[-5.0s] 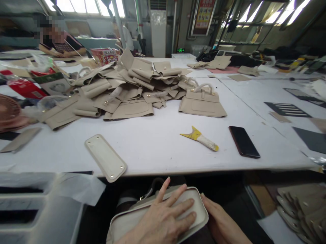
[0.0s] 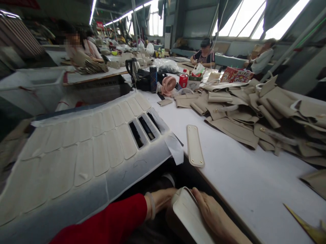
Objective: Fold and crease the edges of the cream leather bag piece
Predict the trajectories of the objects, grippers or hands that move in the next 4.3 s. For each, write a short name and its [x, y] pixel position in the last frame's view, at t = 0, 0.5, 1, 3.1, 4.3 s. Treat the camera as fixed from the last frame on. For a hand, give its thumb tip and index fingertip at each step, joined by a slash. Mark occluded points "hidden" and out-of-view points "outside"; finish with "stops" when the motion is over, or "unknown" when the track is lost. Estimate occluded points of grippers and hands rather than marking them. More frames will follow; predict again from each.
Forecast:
cream leather bag piece: [191, 218] [198, 225] [208, 235] outside outside
right hand: [194, 188]/[188, 200] [197, 196]/[185, 189] outside/[223, 230] unknown

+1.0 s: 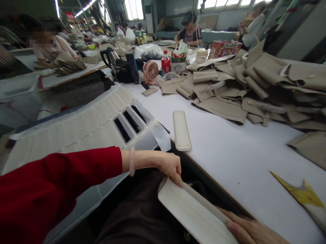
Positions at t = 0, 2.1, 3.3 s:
cream leather bag piece: [195, 213] [204, 223] [202, 222]
left hand: [182, 188]/[179, 185] outside [203, 237]/[201, 242]

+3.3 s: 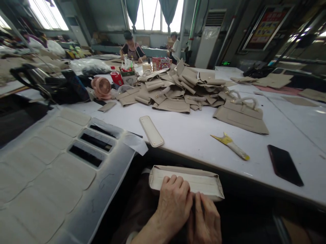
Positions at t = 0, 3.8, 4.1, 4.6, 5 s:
cream leather bag piece: [186, 184] [195, 172] [206, 176] [196, 180] [184, 182]
yellow forked scraper tool: [231, 145] [231, 145] [224, 141] [275, 225] [223, 225]
left hand: [189, 192]/[189, 196] [238, 192]/[222, 194] [223, 198]/[229, 199] [219, 197]/[230, 202] [220, 196]/[230, 199]

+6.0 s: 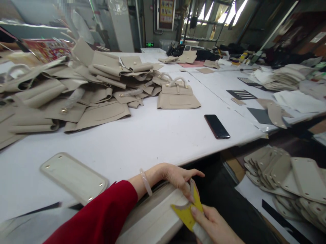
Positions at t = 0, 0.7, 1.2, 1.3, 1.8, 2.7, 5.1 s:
cream leather bag piece: [153, 218] [157, 234] [163, 227] [164, 228] [162, 234] [166, 224] hidden
yellow forked scraper tool: [195, 220] [214, 207] [194, 185] [189, 181] [189, 182] [196, 175] [207, 208]
left hand: [193, 211]/[205, 178] [186, 186]/[185, 189] [187, 185]/[181, 199] [185, 186]/[176, 199] [186, 188]/[178, 204] [187, 192]/[187, 178] unknown
right hand: [190, 204]/[188, 221] [203, 192]/[194, 195] unknown

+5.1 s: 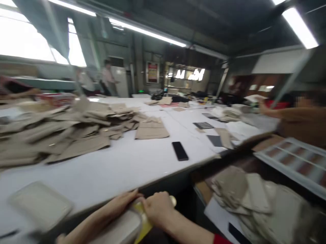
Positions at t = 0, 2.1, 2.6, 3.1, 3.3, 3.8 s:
yellow forked scraper tool: [150, 214] [71, 231] outside outside outside [59, 243]
right hand: [141, 203]/[145, 212] outside/[66, 239] outside outside outside outside

